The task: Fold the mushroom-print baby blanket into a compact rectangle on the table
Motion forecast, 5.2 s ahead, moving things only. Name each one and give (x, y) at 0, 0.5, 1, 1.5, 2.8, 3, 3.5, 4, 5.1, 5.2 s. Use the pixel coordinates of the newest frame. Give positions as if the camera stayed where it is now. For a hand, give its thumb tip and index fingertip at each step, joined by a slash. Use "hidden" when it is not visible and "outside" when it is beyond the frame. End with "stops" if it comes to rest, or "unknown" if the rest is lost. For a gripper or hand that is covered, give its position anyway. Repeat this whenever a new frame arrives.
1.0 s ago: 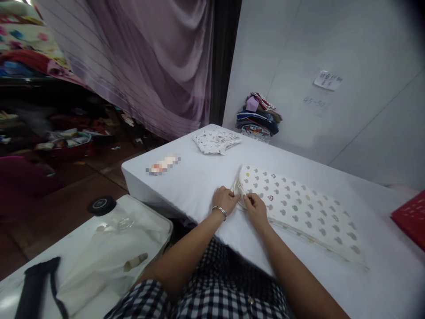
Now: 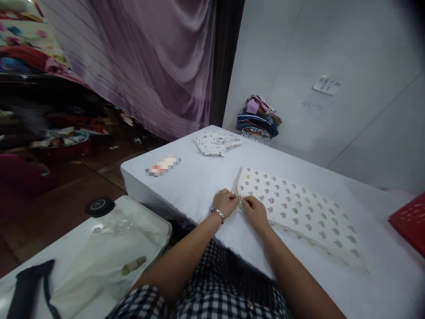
mushroom-print baby blanket: (294, 207) (294, 207) (294, 208) (291, 207) (290, 202) (290, 202) (290, 201) (287, 204) stops
left hand: (239, 197)/(236, 201) (240, 198)/(236, 202) (236, 198)/(234, 202) (237, 196)/(235, 202) (234, 199)/(232, 202) (233, 198)/(231, 202) (231, 197)/(230, 200) (231, 194)/(229, 197) (261, 189)/(251, 178) (269, 182)/(258, 172)
right hand: (244, 201)/(242, 203) (246, 199)/(245, 201) (244, 201)/(242, 203) (241, 204)/(237, 207) (244, 179)/(249, 173) (244, 176)/(247, 171) (239, 179)/(243, 172) (278, 196)/(282, 188) (314, 206)/(320, 200) (308, 198)/(314, 192)

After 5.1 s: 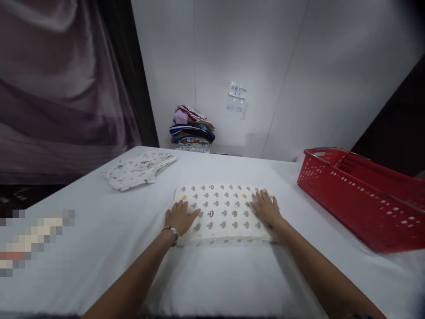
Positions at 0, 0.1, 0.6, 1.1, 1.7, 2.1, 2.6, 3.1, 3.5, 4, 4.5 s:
left hand: (199, 209)/(189, 201) (205, 199)/(195, 190) unknown
right hand: (251, 202)/(256, 193) (245, 197)/(249, 187) (246, 192)/(250, 185) (253, 196)/(257, 189) (301, 238)/(297, 235) (286, 233)/(289, 238) (289, 231)/(291, 234) (289, 230)/(292, 237) (288, 242)/(288, 233) (291, 239)/(289, 239) (294, 241)/(291, 237)

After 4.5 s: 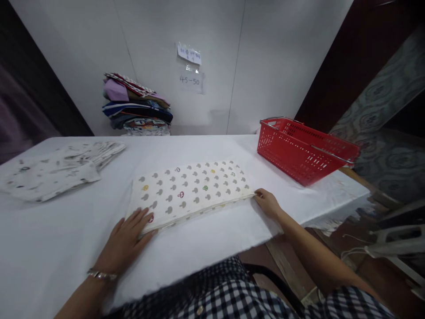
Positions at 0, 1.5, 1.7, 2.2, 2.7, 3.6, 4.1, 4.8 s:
left hand: (151, 231)/(153, 215) (153, 232)/(153, 215) (153, 232)/(152, 216) (151, 234)/(150, 217) (164, 233)/(164, 218) (167, 222)/(169, 223) (172, 219)/(172, 218) (168, 223)/(168, 226)
right hand: (256, 197)/(254, 195) (254, 193)/(252, 191) (255, 194)/(253, 192) (236, 200)/(234, 187) (228, 208)/(223, 196) (222, 205)/(218, 202) (217, 203)/(214, 201) (216, 206)/(212, 204)

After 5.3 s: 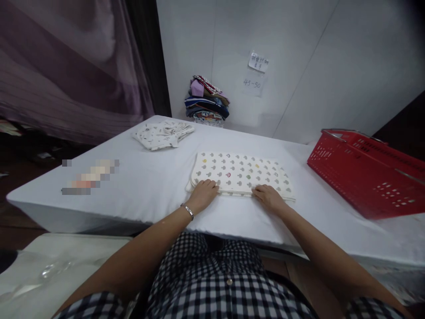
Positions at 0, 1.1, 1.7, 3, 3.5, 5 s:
left hand: (216, 192)/(216, 191) (221, 189)/(226, 189) (221, 188)/(221, 189) (222, 192)/(222, 194) (220, 194)/(225, 191) (223, 189)/(223, 177)
right hand: (255, 195)/(250, 193) (258, 190)/(253, 189) (253, 193)/(249, 188) (248, 196)/(243, 194) (240, 200)/(234, 191) (253, 164)/(256, 158)

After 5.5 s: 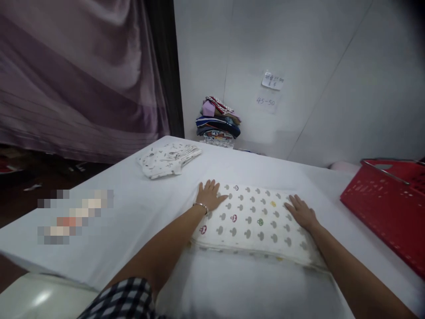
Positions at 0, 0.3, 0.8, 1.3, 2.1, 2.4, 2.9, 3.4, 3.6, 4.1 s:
left hand: (227, 195)/(219, 183) (226, 194)/(219, 183) (215, 231)/(215, 213) (215, 251)/(219, 235) (201, 241)/(209, 233) (201, 241)/(208, 232) (201, 243)/(208, 233) (202, 245)/(208, 234) (209, 243)/(212, 230) (203, 234)/(207, 231)
right hand: (285, 203)/(288, 195) (287, 202)/(289, 195) (299, 243)/(295, 228) (323, 274)/(313, 256) (338, 262)/(336, 270) (324, 260)/(336, 274) (325, 259)/(335, 269) (322, 256)/(324, 245) (293, 255)/(291, 235) (284, 246)/(281, 229)

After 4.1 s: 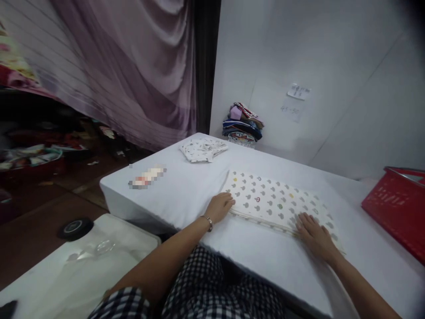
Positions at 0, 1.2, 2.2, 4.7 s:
left hand: (234, 201)/(235, 202) (240, 187)/(234, 179) (240, 185)/(235, 178) (255, 215)/(254, 200)
right hand: (298, 227)/(297, 216) (247, 186)/(250, 179) (322, 220)/(325, 214) (329, 239)/(327, 238)

